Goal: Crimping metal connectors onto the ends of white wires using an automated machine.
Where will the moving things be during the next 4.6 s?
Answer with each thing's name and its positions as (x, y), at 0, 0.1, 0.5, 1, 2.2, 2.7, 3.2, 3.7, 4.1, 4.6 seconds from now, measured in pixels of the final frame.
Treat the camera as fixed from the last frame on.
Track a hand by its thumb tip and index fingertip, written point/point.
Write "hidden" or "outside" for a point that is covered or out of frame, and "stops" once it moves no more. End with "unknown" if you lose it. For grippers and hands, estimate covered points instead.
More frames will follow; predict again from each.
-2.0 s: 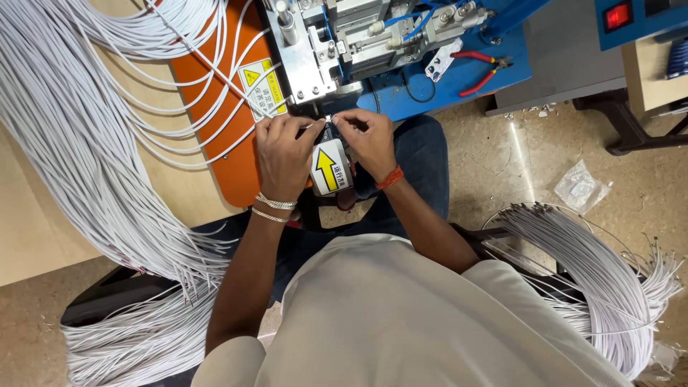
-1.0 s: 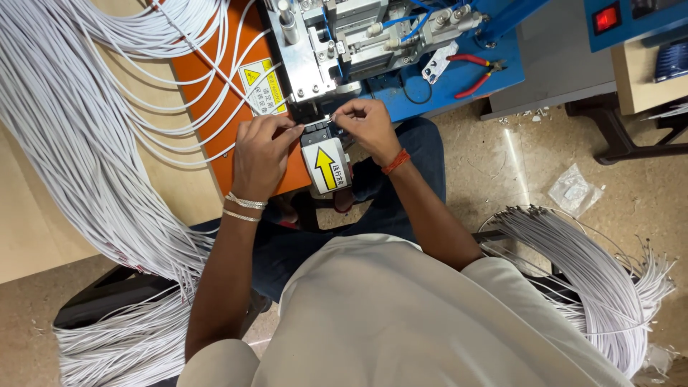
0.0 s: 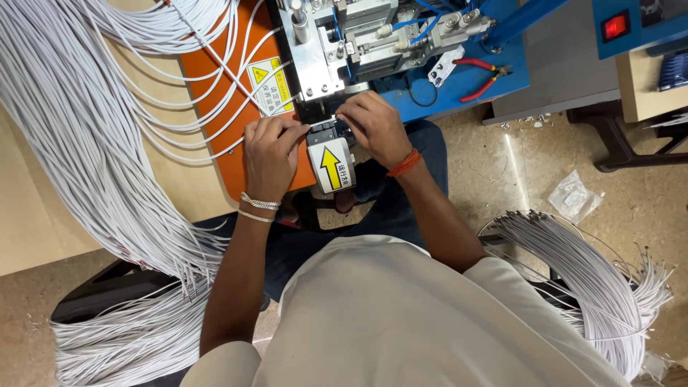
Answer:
white wire: hidden hidden hidden hidden hidden hidden hidden (85, 194) (156, 160) (138, 152)
left hand: (301, 136)/(305, 129) (300, 136)/(305, 128) (299, 136)/(305, 129) (300, 138)/(304, 131) (198, 138)/(191, 128) (165, 155)/(145, 155) (137, 167)/(132, 176) (64, 183)/(76, 189) (154, 210)/(148, 210) (153, 180)/(134, 156)
right hand: (340, 116)/(339, 111) (338, 117)/(337, 109) (342, 117)/(340, 111) (340, 116)/(342, 116) (414, 108)/(411, 115) (411, 109)/(408, 116) (397, 113)/(398, 120) (380, 127)/(381, 133) (362, 133)/(365, 138) (349, 156)/(349, 149)

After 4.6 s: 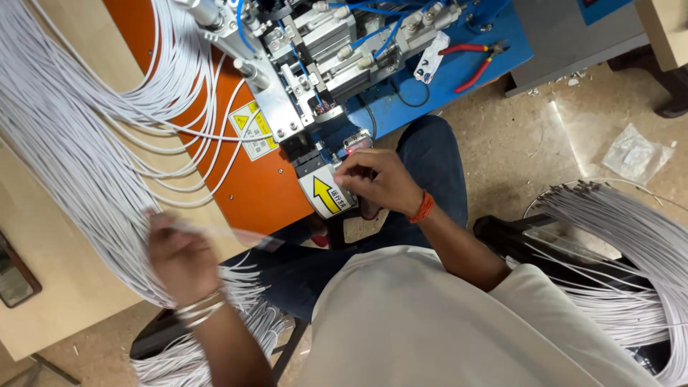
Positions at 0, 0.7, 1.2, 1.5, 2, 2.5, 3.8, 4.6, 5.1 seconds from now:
white wire: (156, 210) (228, 154) (219, 151) (206, 149) (210, 172) (201, 187) (185, 200) (190, 192) (186, 194)
left hand: (172, 232)/(154, 213) (339, 186)/(331, 173) (328, 176)/(326, 174) (326, 178)/(323, 178) (330, 176)/(322, 171) (317, 168)/(321, 148) (291, 174)/(294, 161) stops
right hand: (339, 181)/(339, 174) (324, 196)/(320, 199) (335, 171)/(331, 165) (329, 173)/(327, 168) (334, 169)/(336, 165) (333, 147)/(330, 141) (332, 148)/(327, 140) (330, 143)/(329, 137) (328, 139)/(331, 138)

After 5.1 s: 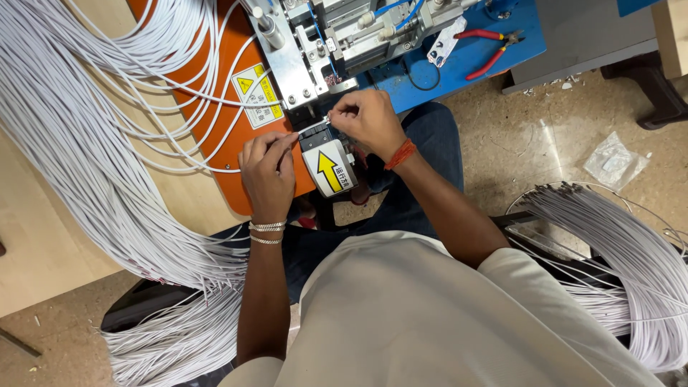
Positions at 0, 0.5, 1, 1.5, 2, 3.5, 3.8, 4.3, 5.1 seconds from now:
white wire: hidden hidden hidden hidden (134, 185) (203, 131) (203, 132) (200, 144) (203, 153)
left hand: (289, 150)/(294, 135) (257, 155)/(258, 150) (200, 169)/(182, 160) (167, 189)/(155, 195) (152, 193)/(144, 201) (325, 152)/(321, 143) (325, 155)/(321, 144) (325, 152)/(320, 146) (314, 142)/(321, 126)
right hand: (332, 114)/(335, 114) (373, 99)/(374, 103) (384, 105)/(382, 108) (381, 109)/(380, 114) (384, 112)/(384, 116) (336, 142)/(329, 136) (331, 144)/(328, 138) (335, 141)/(337, 140) (335, 122)/(333, 121)

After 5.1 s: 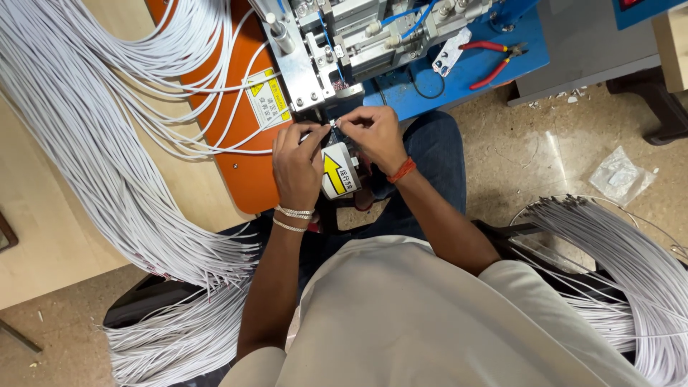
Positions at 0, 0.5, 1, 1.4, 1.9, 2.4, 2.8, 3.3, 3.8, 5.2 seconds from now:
white wire: hidden hidden hidden hidden hidden hidden hidden hidden (132, 172) (214, 134)
left hand: (319, 142)/(326, 126) (318, 143)/(325, 124) (299, 148)/(304, 135) (298, 149)/(303, 135) (295, 147)/(300, 134) (275, 149)/(277, 146) (267, 157)/(272, 157) (168, 181)/(152, 183) (154, 163)/(149, 166) (333, 165)/(325, 159)
right hand: (339, 123)/(338, 122) (340, 122)/(341, 127) (337, 125)/(337, 117) (340, 122)/(339, 114) (336, 115)/(340, 113) (357, 105)/(357, 106) (387, 96)/(387, 102) (383, 104)/(382, 108) (384, 108)/(384, 112) (339, 158)/(334, 152)

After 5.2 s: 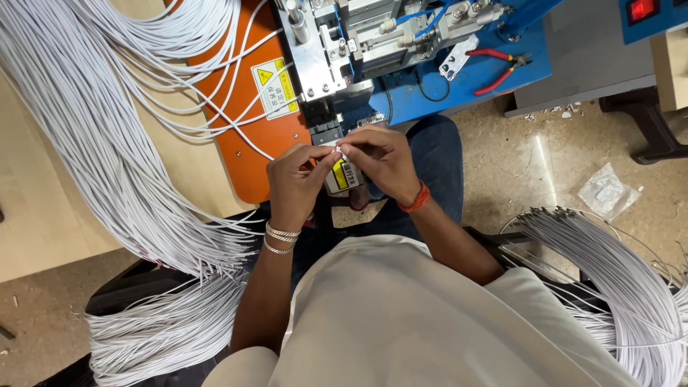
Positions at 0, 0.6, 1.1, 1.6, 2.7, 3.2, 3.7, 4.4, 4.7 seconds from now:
white wire: (222, 114) (214, 119) (205, 133) (204, 142) (206, 141) (202, 145) stops
left hand: (339, 155)/(332, 149) (335, 152)/(327, 152) (335, 150)/(323, 152) (333, 143)/(330, 130) (327, 133)/(334, 116) (316, 139)/(322, 120) (312, 139)/(322, 123) stops
right hand: (345, 150)/(340, 143) (336, 147)/(335, 142) (334, 144)/(338, 142) (348, 130)/(346, 130) (347, 115)/(346, 117) (345, 112)/(348, 118) (345, 114)/(346, 108) stops

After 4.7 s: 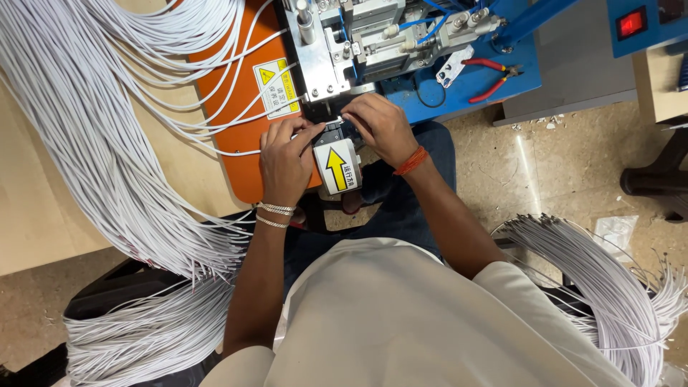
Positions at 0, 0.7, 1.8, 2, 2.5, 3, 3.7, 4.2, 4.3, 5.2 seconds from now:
white wire: hidden hidden hidden hidden hidden (144, 165) (210, 113) (211, 128) stops
left hand: (312, 139)/(321, 124) (312, 141)/(320, 125) (276, 140)/(279, 137) (267, 145)/(272, 142) (170, 167)/(152, 164) (150, 168)/(136, 177) (279, 139)/(296, 143) (344, 150)/(340, 143) (336, 146)/(333, 142) (342, 157)/(340, 152)
right hand: (345, 117)/(347, 111) (348, 114)/(348, 109) (386, 101)/(384, 104) (394, 99)/(392, 104) (390, 105)/(389, 110) (386, 108)/(385, 113) (348, 148)/(339, 139) (338, 157)/(339, 154) (343, 152)/(341, 145) (344, 150)/(345, 147)

